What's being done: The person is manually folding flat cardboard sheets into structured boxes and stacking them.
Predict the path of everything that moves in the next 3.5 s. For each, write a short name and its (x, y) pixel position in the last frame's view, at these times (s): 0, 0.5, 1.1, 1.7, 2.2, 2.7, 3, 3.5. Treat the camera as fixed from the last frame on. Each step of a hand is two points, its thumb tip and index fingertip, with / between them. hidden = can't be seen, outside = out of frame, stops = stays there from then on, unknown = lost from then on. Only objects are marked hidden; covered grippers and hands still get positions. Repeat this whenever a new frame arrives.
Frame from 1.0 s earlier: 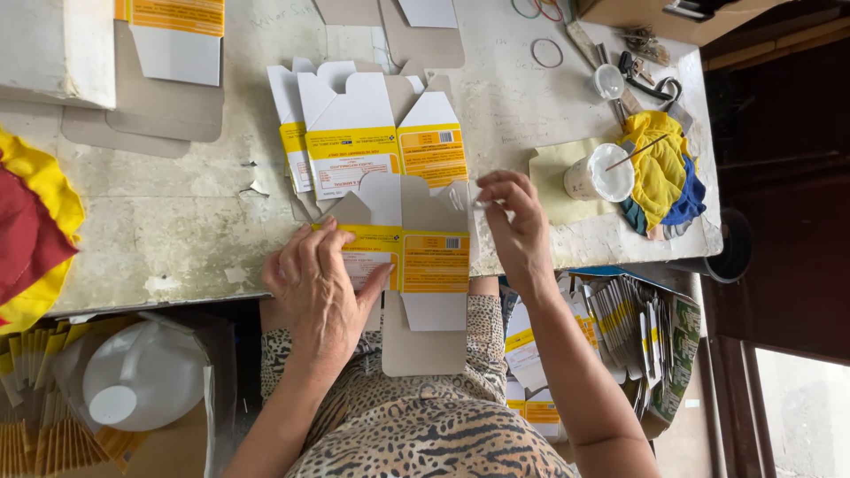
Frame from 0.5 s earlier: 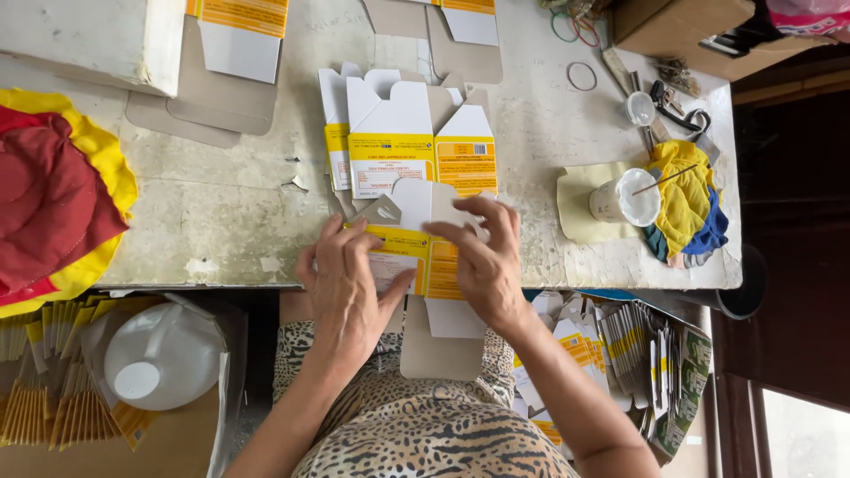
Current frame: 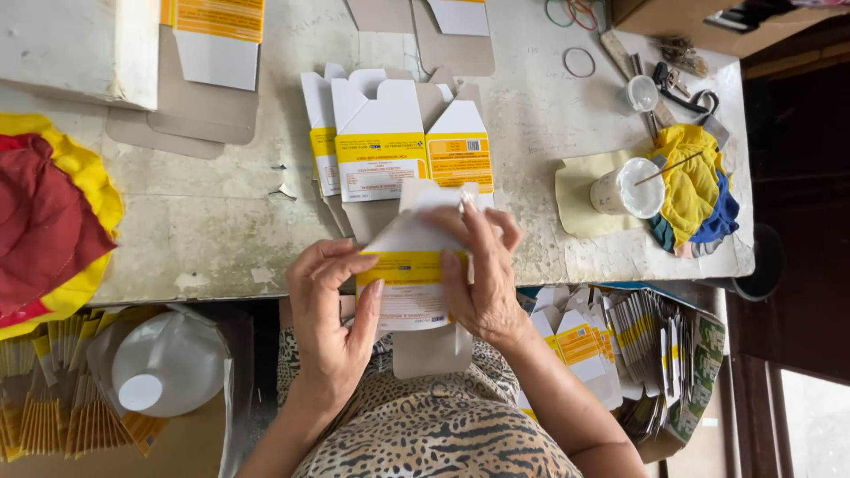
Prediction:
yellow and white cardboard carton: (418, 276) (431, 309) (411, 295) (388, 289) (320, 202) (250, 20) (207, 32) (213, 33)
large white rectangular block: (80, 48) (80, 48) (80, 48) (80, 48) (80, 48) outside outside outside
left hand: (376, 279)/(364, 258) (380, 285)/(389, 284) (366, 266)/(352, 257) (350, 269)/(330, 232) (187, 146)/(137, 98) outside outside outside
right hand: (462, 242)/(490, 200) (513, 240)/(553, 201) (449, 234)/(462, 184) (407, 204)/(420, 156) (367, 150)/(388, 19) outside outside outside

